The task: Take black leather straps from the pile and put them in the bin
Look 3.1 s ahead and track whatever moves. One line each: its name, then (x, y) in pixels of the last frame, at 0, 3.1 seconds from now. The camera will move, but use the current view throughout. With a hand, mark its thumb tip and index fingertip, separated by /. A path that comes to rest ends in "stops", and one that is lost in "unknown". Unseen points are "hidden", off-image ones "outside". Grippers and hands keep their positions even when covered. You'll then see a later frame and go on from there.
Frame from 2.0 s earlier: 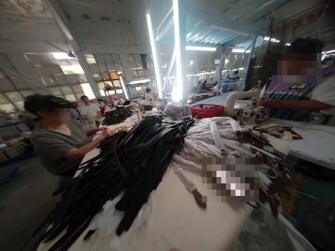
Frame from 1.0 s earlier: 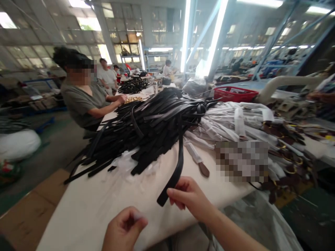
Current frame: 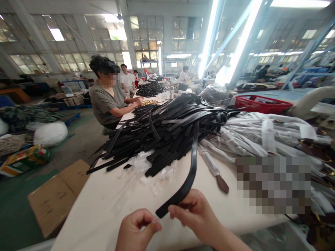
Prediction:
black leather strap: (194, 153) (112, 242)
clear plastic sleeve: (156, 222) outside
left hand: (160, 221)/(156, 230) outside
right hand: (168, 211)/(174, 225) outside

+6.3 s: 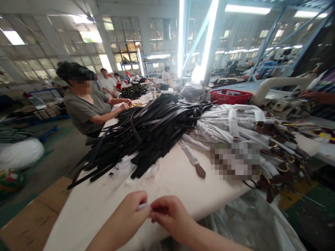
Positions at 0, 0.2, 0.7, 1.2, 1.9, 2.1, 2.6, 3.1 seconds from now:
black leather strap: hidden hidden hidden (163, 162) (155, 163) (158, 162) (149, 180) (104, 247)
clear plastic sleeve: (143, 207) (152, 194) (139, 218) (121, 248) outside outside outside outside
left hand: (148, 208)/(146, 213) (158, 197)/(153, 185) unknown
right hand: (149, 220)/(146, 217) (154, 200)/(156, 209) (165, 134)/(165, 139) (149, 217)/(156, 212) (120, 235)/(130, 237) (125, 243)/(131, 244) (119, 236)/(115, 233) (99, 227)/(97, 222)

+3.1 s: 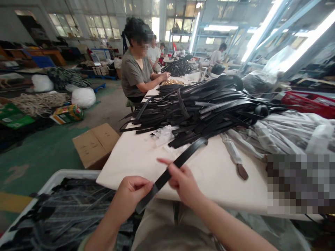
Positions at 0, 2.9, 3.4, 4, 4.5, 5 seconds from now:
black leather strap: hidden hidden hidden (241, 110) (247, 135) (239, 141)
clear plastic sleeve: hidden hidden (204, 168) (185, 181) (177, 183) (175, 184)
black leather strap: hidden hidden hidden hidden (249, 140) (256, 131)
right hand: (169, 161)/(160, 158) (171, 211)/(155, 182) (205, 180)/(202, 178) (208, 122)/(211, 128) (197, 168)/(198, 175) (193, 167)/(193, 172)

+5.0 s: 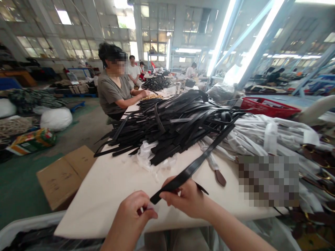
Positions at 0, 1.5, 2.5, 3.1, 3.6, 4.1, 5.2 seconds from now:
black leather strap: (202, 158) (163, 193) (93, 239) (101, 247) outside outside hidden
clear plastic sleeve: (147, 220) hidden outside outside outside outside hidden
black leather strap: (215, 144) (198, 164) stops
right hand: (161, 195)/(164, 200) (147, 197)/(141, 207) (90, 235)/(94, 242) (90, 242)/(99, 246) (99, 250)/outside outside (184, 233)/(175, 202)

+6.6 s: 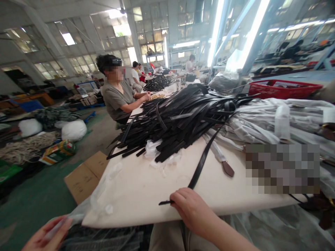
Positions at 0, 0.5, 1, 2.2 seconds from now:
clear plastic sleeve: (138, 184) (137, 220) (156, 217) (149, 220)
right hand: (174, 203)/(173, 206) (171, 211)/(167, 212) (173, 216)/(176, 220) (172, 201)/(177, 208)

